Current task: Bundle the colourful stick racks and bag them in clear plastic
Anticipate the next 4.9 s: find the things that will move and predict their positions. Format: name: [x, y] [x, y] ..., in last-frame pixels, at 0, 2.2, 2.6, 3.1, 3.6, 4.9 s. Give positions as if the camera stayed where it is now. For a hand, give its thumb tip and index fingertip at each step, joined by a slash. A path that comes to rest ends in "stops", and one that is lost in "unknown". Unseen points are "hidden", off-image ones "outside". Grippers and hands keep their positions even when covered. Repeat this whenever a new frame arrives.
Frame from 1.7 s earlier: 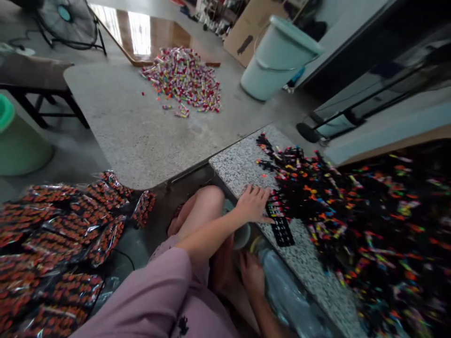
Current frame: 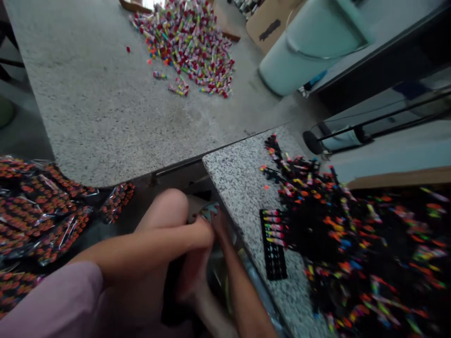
small black-handled scissors: hidden [224, 255] [230, 285] [231, 291] [225, 297] [234, 291]

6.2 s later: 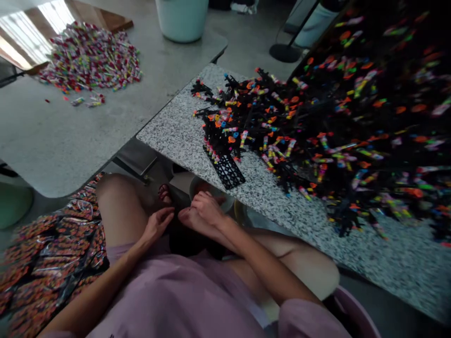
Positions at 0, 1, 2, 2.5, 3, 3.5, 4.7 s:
left hand: [173, 215]/[174, 211] [185, 222]/[186, 224] [185, 220]/[185, 225] stops

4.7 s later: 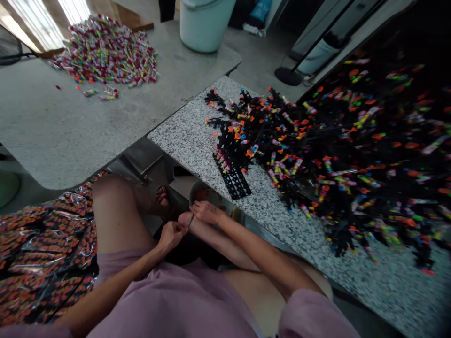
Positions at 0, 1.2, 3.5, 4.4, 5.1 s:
left hand: [185, 226]/[183, 232] [183, 225]/[181, 231] [182, 219]/[178, 222] [183, 219]/[179, 225] [183, 219]/[179, 226]

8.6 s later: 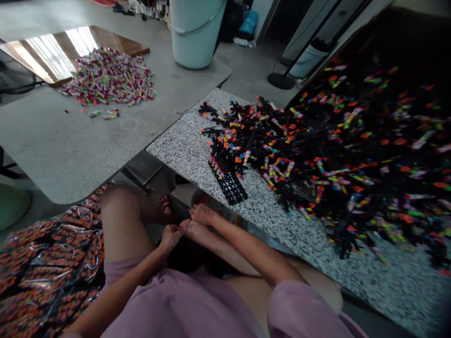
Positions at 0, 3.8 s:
left hand: [184, 227]/[181, 234] [181, 225]/[179, 225]

